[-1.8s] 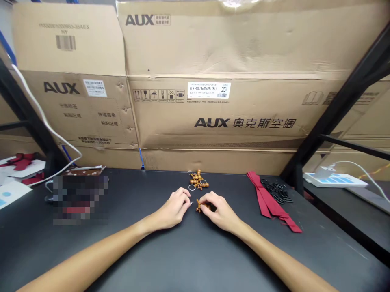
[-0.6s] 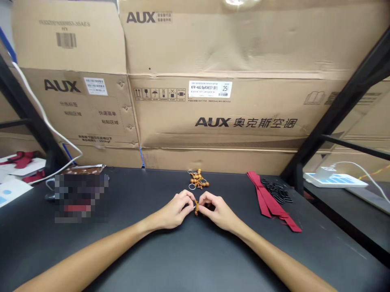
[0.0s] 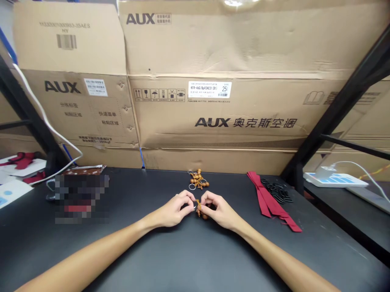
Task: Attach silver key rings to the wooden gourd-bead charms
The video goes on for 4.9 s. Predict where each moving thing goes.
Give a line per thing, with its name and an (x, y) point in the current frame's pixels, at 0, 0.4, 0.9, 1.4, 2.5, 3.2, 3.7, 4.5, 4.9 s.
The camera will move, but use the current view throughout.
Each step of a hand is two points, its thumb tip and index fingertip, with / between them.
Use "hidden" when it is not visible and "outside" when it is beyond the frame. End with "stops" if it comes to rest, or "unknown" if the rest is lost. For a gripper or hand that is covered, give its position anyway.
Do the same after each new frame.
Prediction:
wooden gourd-bead charm: (202, 211) (201, 212) (200, 211) (200, 205) (199, 202) (198, 207) (198, 205) (200, 204) (203, 189)
silver key ring: (194, 208) (194, 207) (194, 207) (188, 207) (191, 203) (190, 208) (190, 206) (190, 206) (195, 190)
left hand: (195, 206)/(192, 213) (195, 206)/(193, 213) (194, 206)/(193, 213) (192, 215)/(187, 209) (188, 204)/(189, 208) (190, 208)/(190, 209) (190, 208)/(189, 211) (189, 208)/(188, 210) (192, 207)/(192, 195)
right hand: (198, 205)/(203, 207) (198, 206)/(198, 210) (197, 208)/(196, 208) (201, 207)/(200, 205) (203, 201)/(202, 200) (200, 208)/(197, 206) (200, 205)/(198, 203) (202, 205)/(200, 200) (201, 204)/(199, 192)

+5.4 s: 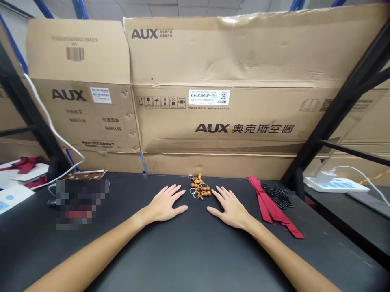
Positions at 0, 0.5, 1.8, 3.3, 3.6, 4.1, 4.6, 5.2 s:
wooden gourd-bead charm: (205, 194) (205, 194) (205, 194) (203, 209) (209, 205) (206, 209) stops
silver key ring: (196, 195) (196, 195) (196, 195) (200, 209) (200, 209) (197, 209) stops
right hand: (209, 209)/(212, 190) (208, 208)/(212, 190) (209, 203)/(211, 187) (206, 207)/(202, 210) (210, 204)/(209, 206) (207, 211)/(204, 210) stops

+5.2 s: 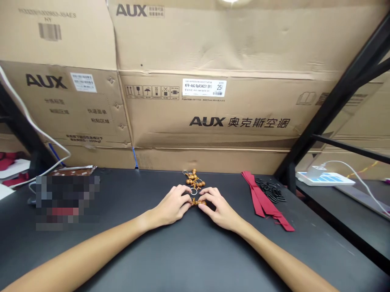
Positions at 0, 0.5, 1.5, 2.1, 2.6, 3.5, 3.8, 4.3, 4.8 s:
wooden gourd-bead charm: (198, 203) (198, 203) (198, 204) (199, 205) (206, 195) hidden hidden hidden hidden
wooden gourd-bead charm: hidden hidden hidden hidden hidden (201, 190) (201, 194) (199, 197) (199, 200)
silver key ring: (193, 191) (193, 191) (193, 191) (193, 191) (193, 191) (195, 191) (192, 200) (192, 206) (191, 205)
left hand: (191, 203)/(192, 205) (193, 206)/(190, 208) (194, 210)/(187, 212) (194, 209)/(191, 212) (189, 201)/(189, 205) (195, 207)/(197, 194) (194, 207)/(191, 205) (194, 214)/(191, 209) (193, 211)/(192, 209)
right hand: (201, 204)/(199, 204) (200, 205)/(199, 204) (200, 206)/(198, 205) (200, 208)/(198, 206) (207, 196)/(208, 197) (206, 197)/(200, 189) (205, 199)/(199, 190) (198, 205)/(198, 207) (198, 204)/(198, 207)

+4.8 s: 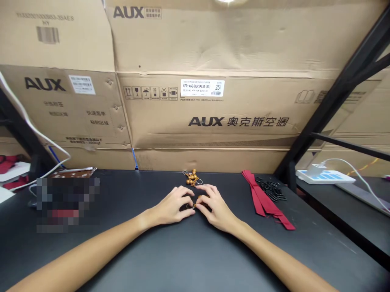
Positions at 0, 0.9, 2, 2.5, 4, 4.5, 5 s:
wooden gourd-bead charm: (191, 182) (191, 182) (191, 182) (191, 182) (190, 186) (193, 197) (190, 202)
silver key ring: (199, 182) (199, 182) (199, 182) (199, 182) (194, 197) (196, 208) (194, 206)
left hand: (193, 212)/(192, 209) (192, 210)/(193, 210) (193, 214)/(190, 211) (191, 208)/(191, 209) (189, 203)/(192, 200) (190, 205)/(194, 206) (189, 200)/(188, 205)
right hand: (199, 204)/(198, 207) (199, 204)/(197, 207) (199, 204)/(198, 207) (198, 204)/(198, 206) (199, 206)/(195, 199) (204, 209)/(199, 209) (196, 210)/(196, 208)

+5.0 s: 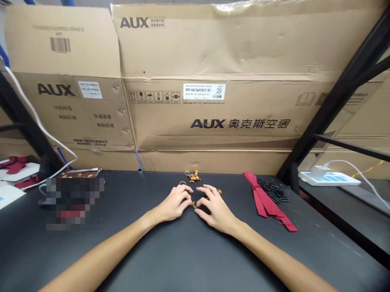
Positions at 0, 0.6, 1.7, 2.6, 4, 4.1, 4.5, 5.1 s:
wooden gourd-bead charm: (192, 202) (193, 202) (194, 207) (196, 207) (191, 212) (190, 209) (193, 211) (202, 201)
silver key ring: (196, 206) (196, 204) hidden (198, 211) (196, 202) (194, 198) (176, 185) hidden
left hand: (191, 200)/(191, 205) (192, 200)/(192, 206) (193, 204)/(195, 208) (195, 207)/(195, 209) (194, 201)/(193, 206) (190, 194)/(190, 199) (177, 186)/(177, 184) (186, 196)/(187, 188)
right hand: (198, 210)/(198, 208) (200, 204)/(199, 205) (196, 209)/(199, 205) (200, 205)/(202, 208) (198, 203)/(199, 203) (197, 204)/(198, 201) (192, 217)/(186, 208) (199, 204)/(197, 198)

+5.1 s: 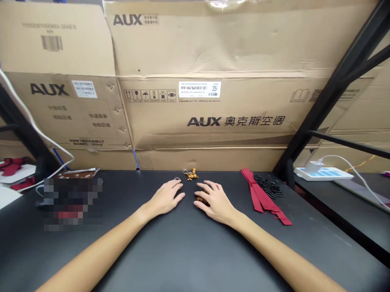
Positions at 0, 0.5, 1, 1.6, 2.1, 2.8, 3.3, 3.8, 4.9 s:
wooden gourd-bead charm: (200, 199) (204, 196) (207, 192) hidden hidden hidden hidden hidden hidden
wooden gourd-bead charm: (191, 176) (193, 187) (196, 202) (195, 201) (195, 203) stops
silver key ring: (185, 171) (185, 181) (186, 194) (188, 199) (190, 203) (191, 202) (192, 204) hidden (191, 205)
left hand: (184, 194)/(184, 186) (197, 186)/(196, 175) (191, 209)/(198, 202) (186, 201)/(187, 204) (192, 208)/(190, 208) (191, 206)/(192, 209) stops
right hand: (196, 201)/(195, 195) (198, 200)/(201, 188) (204, 192)/(202, 186) (199, 203)/(196, 203) (197, 203)/(195, 205) (198, 202)/(196, 204) (199, 200)/(197, 203) (197, 205)/(195, 208) (197, 202)/(196, 204)

